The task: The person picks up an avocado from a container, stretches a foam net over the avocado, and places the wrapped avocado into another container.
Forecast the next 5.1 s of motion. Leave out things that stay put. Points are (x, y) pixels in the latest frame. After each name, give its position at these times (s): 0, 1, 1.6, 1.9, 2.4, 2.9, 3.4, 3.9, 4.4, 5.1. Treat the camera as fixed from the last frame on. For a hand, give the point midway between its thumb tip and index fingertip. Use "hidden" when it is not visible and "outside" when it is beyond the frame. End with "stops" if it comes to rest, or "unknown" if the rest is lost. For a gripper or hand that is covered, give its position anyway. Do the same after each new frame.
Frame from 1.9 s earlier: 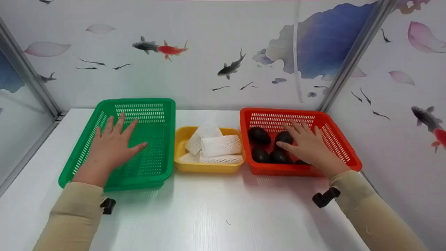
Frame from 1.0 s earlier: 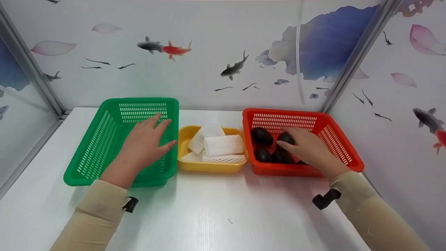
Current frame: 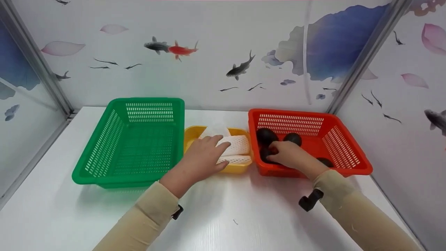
dark avocado: (266, 154) (265, 153) (269, 152) (271, 148) (269, 147) (261, 153) (249, 157) (239, 161) (230, 172) (225, 185)
left hand: (232, 154) (255, 162) (258, 164) (257, 161) (258, 154) (256, 156) (246, 159) (236, 162) (228, 174) (224, 183)
right hand: (270, 155) (266, 155) (269, 153) (273, 149) (272, 147) (263, 154) (252, 159) (246, 163) (240, 174) (234, 186)

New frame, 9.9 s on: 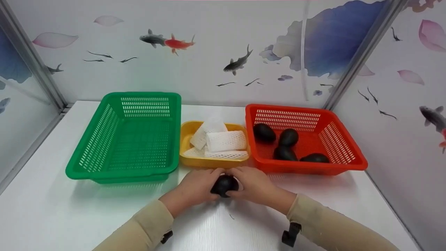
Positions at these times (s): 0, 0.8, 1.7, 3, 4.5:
left hand: (225, 184) (224, 178) (225, 177) (224, 160) (223, 159)
right hand: (230, 184) (229, 177) (230, 174) (233, 169) (233, 166)

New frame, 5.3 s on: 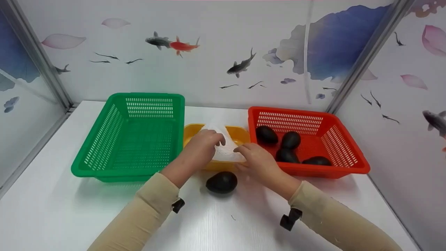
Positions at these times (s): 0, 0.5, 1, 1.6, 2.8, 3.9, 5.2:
dark avocado: (222, 183) (222, 183) (222, 183) (222, 183) (222, 183) (231, 184) (241, 186)
white foam net sleeve: (226, 150) (226, 152) (223, 155) (224, 160) (218, 169) (215, 181) (213, 182)
left hand: (224, 147) (222, 145) (226, 157) (229, 165) (211, 171) (206, 181) (205, 186)
right hand: (238, 160) (242, 158) (238, 162) (231, 168) (239, 176) (229, 185) (244, 188)

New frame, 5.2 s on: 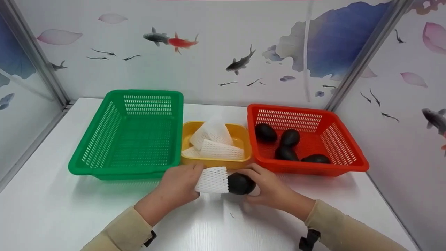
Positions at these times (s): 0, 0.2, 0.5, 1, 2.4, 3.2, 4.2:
dark avocado: (240, 183) (243, 182) (248, 181) (246, 180) (231, 180) (227, 180) (221, 179)
white foam net sleeve: (212, 180) (212, 181) (213, 181) (215, 181) (222, 181) stops
left hand: (204, 184) (204, 184) (205, 185) (207, 186) (215, 182) stops
right hand: (243, 186) (247, 184) (252, 182) (251, 182) (241, 184) (242, 181) (234, 182)

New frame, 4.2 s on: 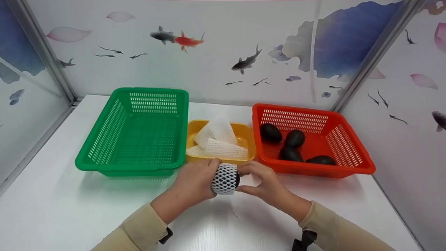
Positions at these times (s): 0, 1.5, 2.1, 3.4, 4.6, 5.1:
dark avocado: (225, 178) (224, 180) (223, 178) (225, 175) (227, 161) (224, 154)
white foam net sleeve: (224, 178) (224, 180) (224, 179) (227, 175) (227, 160) (224, 155)
left hand: (222, 180) (226, 180) (227, 179) (224, 176) (224, 163) (221, 154)
right hand: (238, 182) (240, 176) (237, 176) (240, 176) (250, 159) (241, 160)

